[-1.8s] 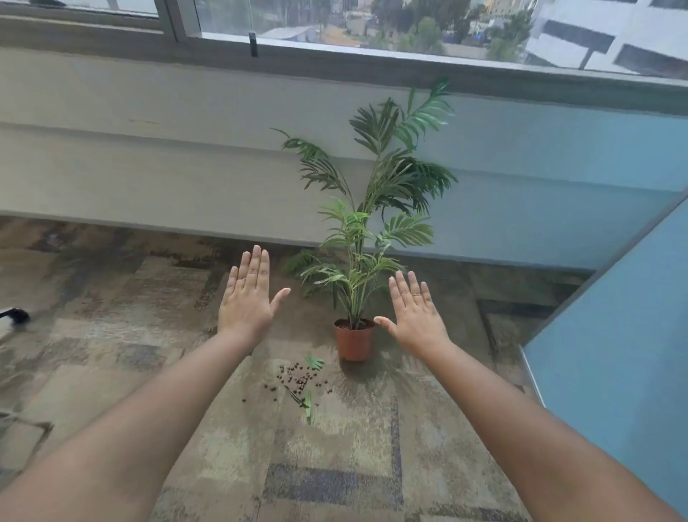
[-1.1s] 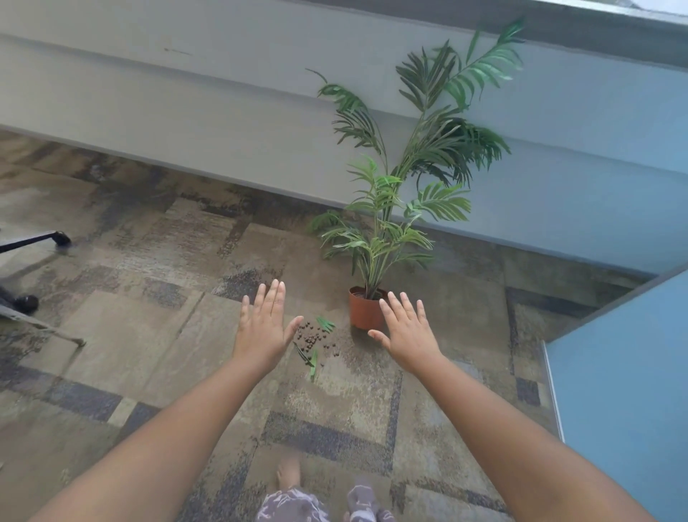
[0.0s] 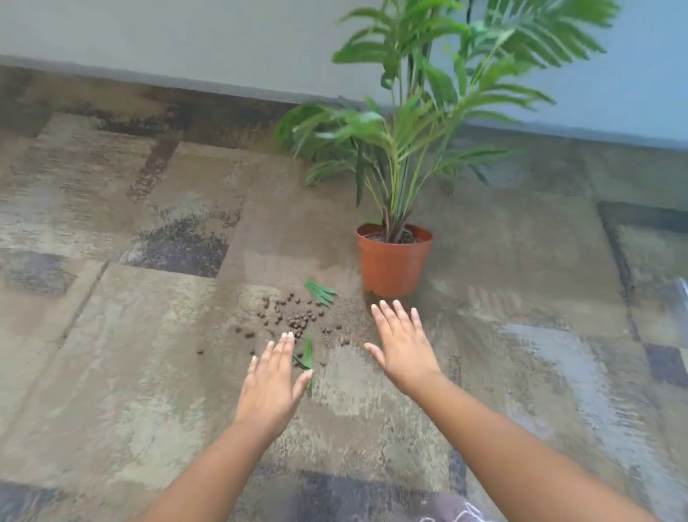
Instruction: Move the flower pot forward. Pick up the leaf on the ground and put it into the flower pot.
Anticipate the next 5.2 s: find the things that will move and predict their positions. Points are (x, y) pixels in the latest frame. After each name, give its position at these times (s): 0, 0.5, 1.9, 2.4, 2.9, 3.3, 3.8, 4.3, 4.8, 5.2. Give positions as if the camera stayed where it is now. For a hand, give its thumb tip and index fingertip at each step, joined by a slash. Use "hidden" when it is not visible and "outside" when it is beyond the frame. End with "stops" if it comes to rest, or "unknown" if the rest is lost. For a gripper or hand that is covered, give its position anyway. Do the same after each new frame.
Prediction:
green multi-bladed leaf sprig: (320, 293) (320, 293) (320, 293) (320, 293) (320, 293) (320, 293) (320, 293) (320, 293) (312, 307) (338, 313)
left hand: (310, 364)/(287, 327) (355, 319)/(346, 291) (381, 253)/(370, 261) unknown
right hand: (365, 338)/(377, 300) (375, 319)/(393, 285) (421, 261)/(421, 260) unknown

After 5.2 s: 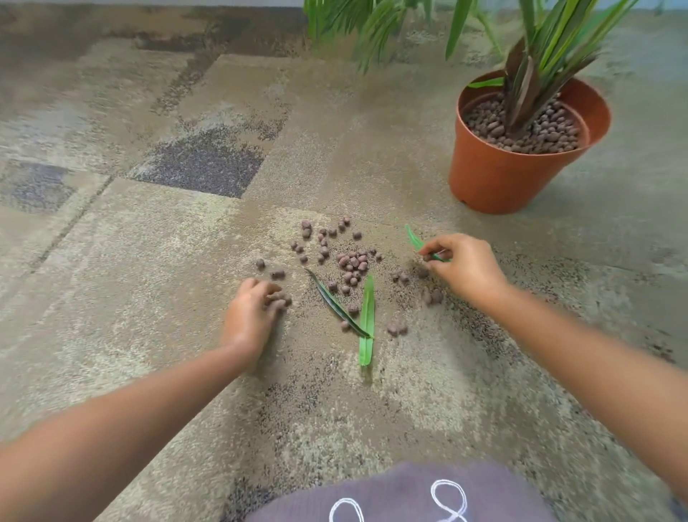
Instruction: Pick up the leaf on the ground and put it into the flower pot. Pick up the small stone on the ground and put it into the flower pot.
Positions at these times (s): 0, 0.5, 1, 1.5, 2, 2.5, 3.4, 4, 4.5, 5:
green multi-bladed leaf sprig: (424, 246) (446, 273) (450, 274) (450, 274) (447, 282) (448, 287) (563, 83) (571, 146) stops
narrow dark green leaf: (337, 307) (337, 307) (337, 307) (337, 307) (340, 306) (338, 300) (538, 118) (503, 140) stops
left hand: (281, 299)/(279, 288) (303, 302)/(304, 278) (307, 297)/(308, 284) (310, 284)/(314, 284) (366, 297)/(356, 310) (372, 323)/(353, 303) (507, 74)/(528, 80) (283, 191)/(306, 177) (342, 241)/(341, 223) (346, 254)/(355, 247)
right hand: (428, 262)/(419, 249) (428, 285)/(435, 245) outside/(447, 514) (463, 350)/(452, 350) (413, 304)/(405, 271) (440, 287)/(429, 274) (546, 99)/(535, 86) (422, 160)/(404, 153) (372, 269)/(362, 242) (377, 275)/(359, 268)

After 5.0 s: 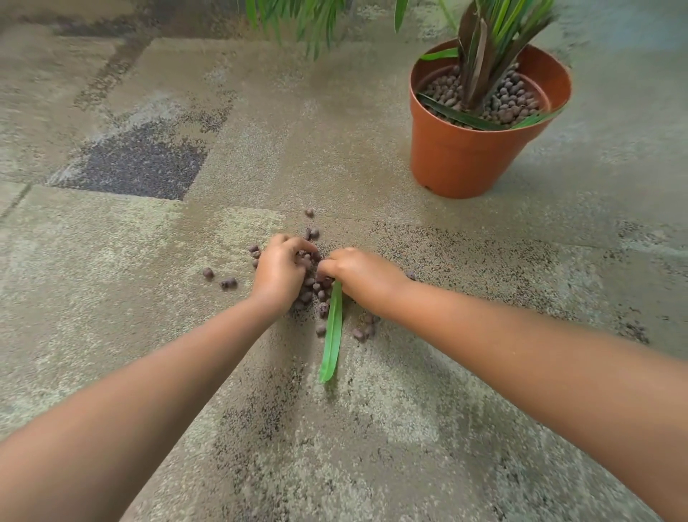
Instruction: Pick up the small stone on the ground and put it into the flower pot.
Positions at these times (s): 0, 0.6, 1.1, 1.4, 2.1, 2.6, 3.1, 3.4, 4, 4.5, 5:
handful of brown pebbles: (304, 259) (301, 289) (291, 306) (297, 302) (309, 291) (401, 153) hidden hidden hidden hidden hidden
handful of brown pebbles: hidden (362, 297) (363, 315) (374, 297) (409, 282) (463, 128) hidden hidden hidden hidden hidden
handful of brown pebbles: (222, 281) (222, 281) (222, 281) (222, 281) (222, 281) (222, 281) (222, 281) (222, 281) (233, 281) (247, 259) (465, 95)
handful of brown pebbles: hidden (310, 235) (310, 235) (310, 235) (310, 235) (310, 235) (310, 235) (310, 235) (311, 244) (359, 219) (501, 87)
left hand: (304, 255)/(313, 246) (309, 291)/(312, 278) (301, 315)/(297, 296) (304, 309)/(308, 288) (320, 295)/(320, 287) (417, 147)/(411, 140) (349, 132)/(347, 110) (226, 226)/(230, 203) (236, 282)/(238, 259) (258, 257)/(259, 244) (474, 23)/(454, 46)
right hand: (339, 275)/(318, 269) (359, 315)/(349, 277) (379, 331)/(347, 313) (374, 302)/(354, 294) (401, 290)/(395, 272) (453, 140)/(448, 116) (487, 96)/(472, 76) (360, 245)/(338, 231) (313, 241)/(297, 229) (355, 225)/(343, 210) (484, 101)/(476, 79)

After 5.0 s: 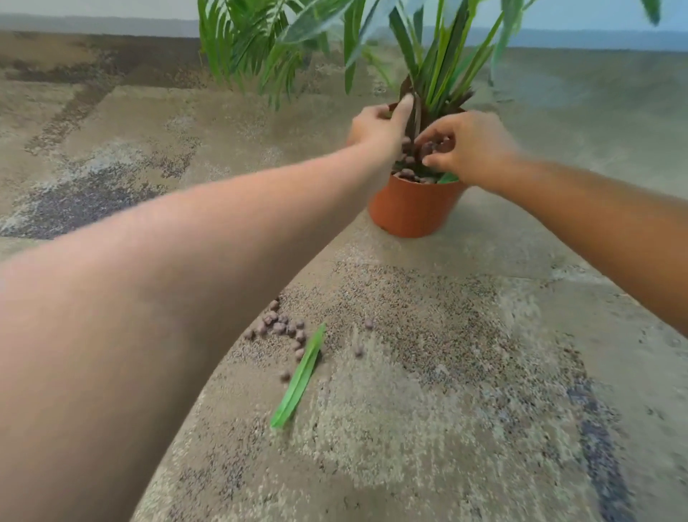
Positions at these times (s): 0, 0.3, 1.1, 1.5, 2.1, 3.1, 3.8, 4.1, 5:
handful of brown pebbles: hidden (219, 303) (225, 307) (228, 309) (206, 334) hidden hidden hidden hidden
handful of brown pebbles: hidden hidden hidden hidden hidden hidden (242, 320) (235, 324) (308, 228)
handful of brown pebbles: hidden hidden (269, 299) (269, 299) (269, 299) (269, 299) (256, 314) (269, 306) (392, 224)
left hand: (407, 96)/(394, 112) (347, 174)/(332, 149) (246, 300)/(245, 276) (229, 306)/(223, 292) (214, 325)/(210, 311) (259, 270)/(270, 234) (233, 318)/(240, 301) (230, 320)/(241, 310) (304, 236)/(312, 223)
right hand: (422, 157)/(415, 139) (402, 219)/(389, 192) (342, 355)/(329, 329) (370, 357)/(351, 348) (375, 348)/(360, 344) (391, 240)/(371, 229) (266, 307)/(245, 297) (283, 296)/(269, 295) (384, 217)/(384, 208)

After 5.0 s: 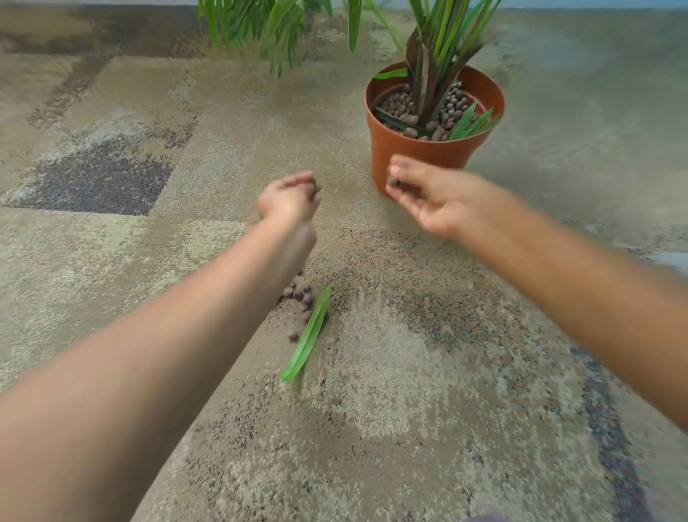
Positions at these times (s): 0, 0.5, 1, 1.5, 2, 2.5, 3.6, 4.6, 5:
long light green leaf: (308, 336) (308, 336) (308, 336) (291, 368) (286, 372) (288, 374) (314, 353) (338, 311) (409, 137)
handful of brown pebbles: hidden (275, 293) (275, 293) (270, 289) (273, 286) (264, 287) (292, 313) (278, 312) hidden
left hand: (310, 198)/(318, 185) (330, 90)/(322, 84) (260, 296)/(253, 274) (287, 303)/(276, 265) (284, 296)/(278, 279) (273, 282)/(271, 277) (314, 332)/(297, 325) (280, 286)/(284, 293) (361, 197)/(360, 196)
right hand: (390, 176)/(391, 167) (468, 86)/(473, 86) (300, 341)/(282, 327) (311, 361)/(295, 348) (303, 356)/(296, 348) (302, 358)/(299, 351) (336, 350)/(336, 347) (360, 312)/(357, 309) (425, 165)/(432, 149)

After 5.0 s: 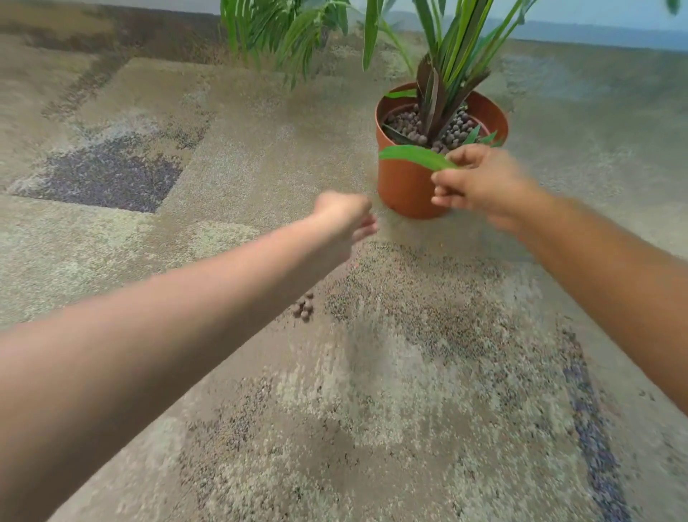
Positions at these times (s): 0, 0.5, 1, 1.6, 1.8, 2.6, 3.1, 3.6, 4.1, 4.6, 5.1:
long light green leaf: (417, 155) (441, 157) stops
handful of brown pebbles: hidden (293, 291) (293, 291) (288, 307) (292, 307) (300, 308) (337, 240) hidden hidden hidden hidden
left hand: (368, 208)/(366, 207) (374, 122)/(359, 119) (262, 286)/(292, 253) (288, 311)/(289, 298) (291, 307)/(293, 293) (300, 308)/(300, 301) (342, 222)/(346, 225) (350, 157)/(346, 142) (320, 333)/(300, 317) (334, 334)/(309, 315) (341, 331)/(309, 312)
right hand: (431, 181)/(438, 167) (457, 120)/(472, 95) (295, 311)/(296, 267) (308, 320)/(300, 303) (326, 316)/(312, 306) (381, 305)/(375, 297) (408, 256)/(401, 246) (465, 113)/(461, 115) (314, 315)/(294, 295) (319, 316)/(313, 308) (340, 318)/(335, 309)

